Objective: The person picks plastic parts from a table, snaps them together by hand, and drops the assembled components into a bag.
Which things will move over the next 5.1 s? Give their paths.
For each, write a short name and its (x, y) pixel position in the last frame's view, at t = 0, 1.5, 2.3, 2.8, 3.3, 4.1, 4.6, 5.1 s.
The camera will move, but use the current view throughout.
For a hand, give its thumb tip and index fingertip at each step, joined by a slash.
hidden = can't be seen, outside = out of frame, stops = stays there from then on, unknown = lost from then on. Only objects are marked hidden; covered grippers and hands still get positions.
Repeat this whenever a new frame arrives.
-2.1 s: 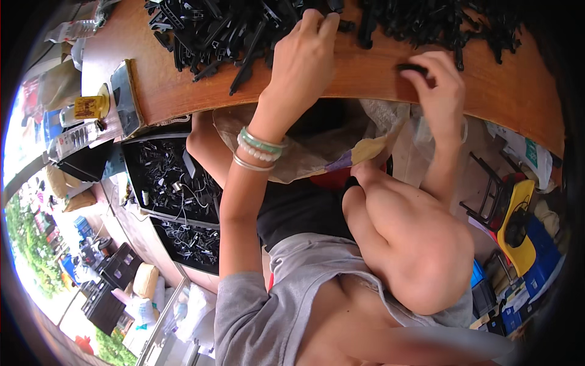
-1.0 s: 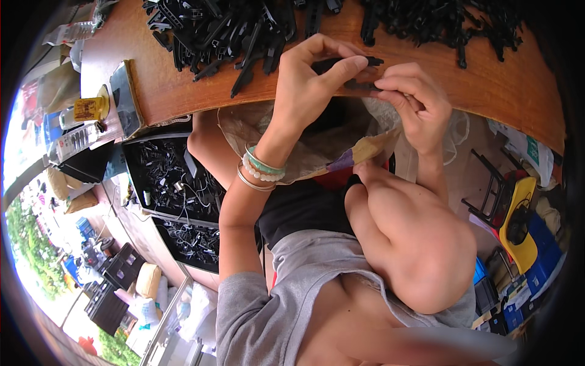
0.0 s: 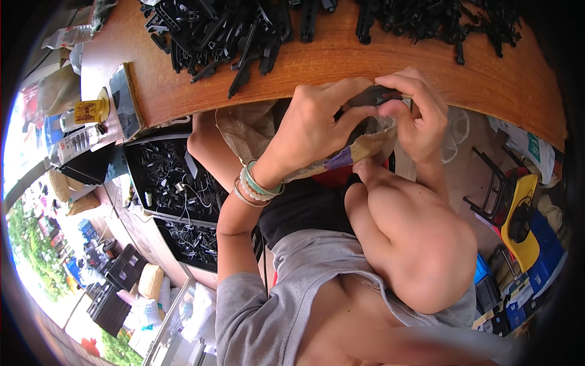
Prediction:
black plastic housing: (366, 96) (385, 85) hidden hidden hidden hidden hidden hidden
black plastic housing: hidden hidden (351, 18) (327, 36) (347, 67) (364, 100) hidden hidden
thin black plastic lever: hidden hidden hidden (427, 67) (375, 86) (384, 107) hidden hidden
black plastic housing: hidden hidden hidden hidden (268, 56) (268, 56) (268, 56) (292, 56)
left hand: (369, 114)/(369, 85) (371, 111)/(376, 78) (358, 22)/(348, 3) (322, 42)/(320, 23) (333, 57)/(344, 51) (361, 117)/(360, 87) (337, 118)/(334, 100) (293, 63)/(279, 62)
right hand: (374, 101)/(379, 79) (375, 96)/(364, 67) (398, 52)/(381, 25) (426, 71)/(432, 61) (381, 84)/(370, 66) (375, 104)/(377, 79) (366, 95)/(367, 77) (352, 53)/(360, 45)

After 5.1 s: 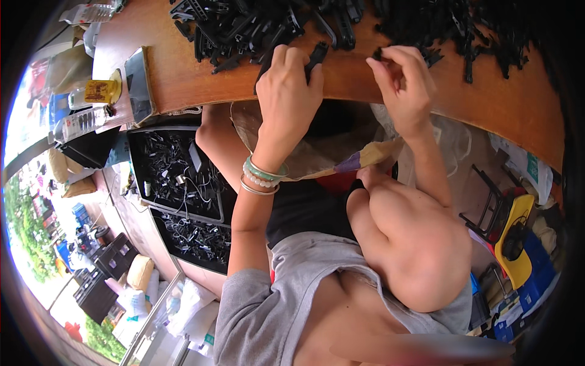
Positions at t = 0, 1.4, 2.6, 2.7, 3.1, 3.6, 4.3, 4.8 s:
black plastic housing: (314, 59) (371, 111) hidden hidden hidden hidden hidden hidden
thin black plastic lever: (380, 56) (391, 117) hidden hidden hidden hidden hidden hidden
black plastic housing: (262, 73) (262, 73) (277, 70) (282, 67) (361, 100) (373, 99) (375, 113) hidden
thin black plastic lever: hidden hidden (432, 74) (436, 77) (374, 116) (381, 115) (393, 115) hidden
left hand: (313, 66)/(301, 62) (368, 127)/(367, 101) (277, 76)/(264, 76) (286, 79)/(275, 80) (349, 83)/(353, 85) (364, 114)/(369, 100) (365, 125)/(377, 101) (296, 63)/(290, 54)
right hand: (371, 62)/(379, 55) (379, 116)/(384, 96) (433, 78)/(438, 69) (430, 82)/(438, 73) (380, 123)/(378, 108) (379, 117)/(383, 106) (384, 116)/(388, 99) (411, 76)/(419, 65)

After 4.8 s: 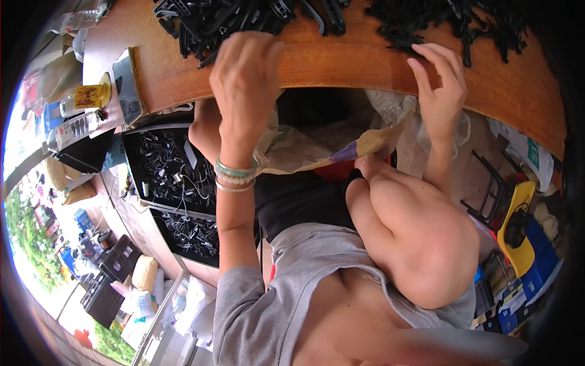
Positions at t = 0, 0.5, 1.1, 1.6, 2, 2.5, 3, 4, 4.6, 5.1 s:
black plastic housing: hidden (284, 36) (365, 64) (376, 81) (371, 98) (376, 97) hidden hidden hidden hidden
thin black plastic lever: (409, 50) (439, 54) (407, 85) (398, 89) (390, 108) (392, 101) hidden hidden hidden hidden
black plastic housing: hidden hidden hidden hidden hidden hidden (338, 15) (381, 91) (360, 106) hidden
thin black plastic lever: hidden hidden (423, 55) (423, 55) (423, 55) (423, 55) (425, 58) (396, 104) (381, 109) hidden
left hand: (285, 51)/(277, 42) (279, 52)/(269, 52) (349, 61)/(367, 63) (374, 105)/(377, 69) (362, 116)/(367, 77) (367, 117)/(374, 80) (340, 32)/(323, 29) (373, 111)/(375, 80) (359, 111)/(353, 88) (346, 25)/(329, 19)
right hand: (408, 61)/(416, 49) (420, 55)/(430, 46) (401, 89)/(395, 71) (387, 91)/(391, 74) (374, 108)/(378, 72) (379, 102)/(386, 83) (421, 73)/(430, 66) (390, 95)/(398, 73) (374, 111)/(377, 90) (404, 45)/(406, 37)

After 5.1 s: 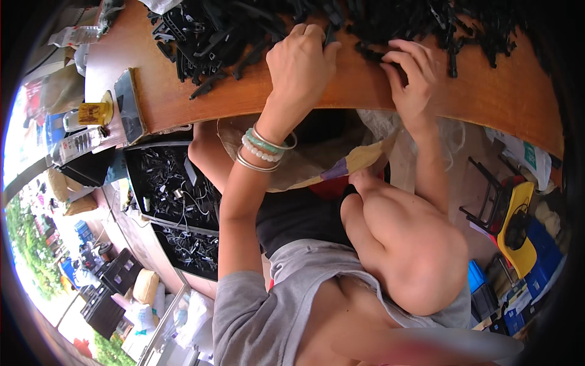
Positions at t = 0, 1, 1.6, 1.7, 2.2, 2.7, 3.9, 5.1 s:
black plastic housing: (329, 37) (364, 102) (353, 121) (352, 119) hidden hidden hidden hidden
thin black plastic lever: (373, 54) (379, 115) (374, 120) (373, 120) hidden hidden hidden hidden
black plastic housing: hidden hidden hidden hidden hidden hidden (360, 100) (315, 129)
thin black plastic lever: hidden (378, 59) (378, 59) (378, 59) (378, 59) (359, 80) (370, 110) hidden
left hand: (333, 46)/(316, 42) (359, 126)/(359, 95) (352, 133)/(355, 104) (350, 132)/(353, 104) outside (351, 17)/outside (356, 111)/(353, 85) (302, 99)/(295, 90)
right hand: (389, 62)/(391, 54) (372, 112)/(385, 89) (361, 126)/(369, 103) (361, 125)/(368, 101) (380, 68)/(382, 55) (358, 82)/(360, 71) (378, 107)/(378, 98) (374, 99)/(364, 84)

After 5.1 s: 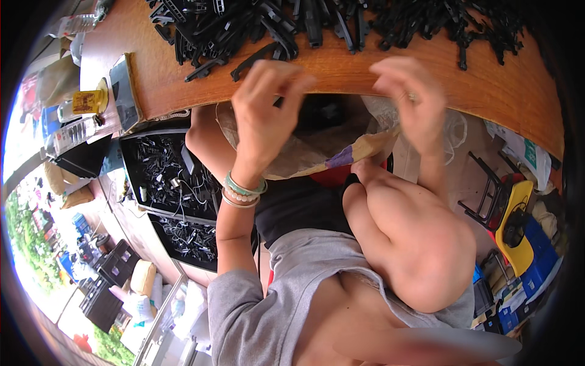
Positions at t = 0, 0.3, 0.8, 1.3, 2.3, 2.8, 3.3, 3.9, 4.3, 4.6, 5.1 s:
black plastic housing: hidden hidden (288, 38) (356, 77) (364, 93) hidden hidden hidden hidden hidden hidden
thin black plastic lever: hidden hidden (399, 54) (358, 91) (386, 93) hidden hidden hidden hidden hidden hidden
black plastic housing: hidden hidden hidden (264, 55) (264, 55) (264, 55) (272, 64) (365, 89) (362, 102) (367, 103) hidden
thin black plastic lever: hidden hidden hidden hidden hidden hidden (390, 47) (379, 102) (378, 111) (384, 105) hidden
left hand: (310, 81)/(303, 71) (282, 61)/(274, 59) (292, 37)/(284, 28) (340, 72)/(346, 60) (357, 109)/(360, 82) (333, 114)/(339, 91) (278, 65)/(266, 59) (358, 118)/(354, 84) (352, 118)/(359, 86) (356, 118)/(364, 88) (299, 54)/(296, 48)
right hand: (385, 86)/(376, 69) (412, 41)/(401, 30) (402, 58)/(404, 46) (370, 93)/(367, 83) (376, 96)/(376, 71) (372, 90)/(368, 69) (392, 57)/(392, 52) (371, 103)/(380, 91) (374, 102)/(386, 78) (374, 110)/(380, 89) (411, 28)/(406, 11)

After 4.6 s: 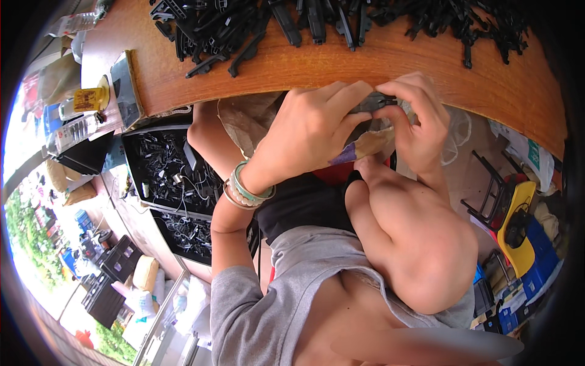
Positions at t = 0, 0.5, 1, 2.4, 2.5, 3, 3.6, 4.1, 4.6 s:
black plastic housing: hidden hidden (319, 42) (381, 89) (379, 89) (368, 101) hidden hidden hidden
thin black plastic lever: hidden hidden (419, 36) (388, 105) (389, 103) (388, 101) hidden hidden hidden
black plastic housing: hidden hidden hidden (325, 31) (325, 31) (325, 31) (329, 36) (317, 36) (360, 79)
thin black plastic lever: hidden hidden (382, 31) (382, 31) (382, 31) (382, 31) (388, 35) (383, 57) (381, 89)
left hand: (358, 116)/(366, 86) (300, 51)/(297, 45) (312, 48)/(314, 34) (363, 109)/(375, 75) (362, 111)/(375, 75) (360, 115)/(373, 85) (333, 24)/(325, 16) (327, 35)/(307, 36) (351, 64)/(355, 64)
right hand: (376, 108)/(382, 87) (413, 25)/(408, 7) (424, 49)/(423, 31) (379, 108)/(390, 95) (379, 105)/(391, 86) (376, 108)/(384, 87) (399, 40)/(398, 35) (396, 62)/(393, 53) (380, 93)/(378, 79)

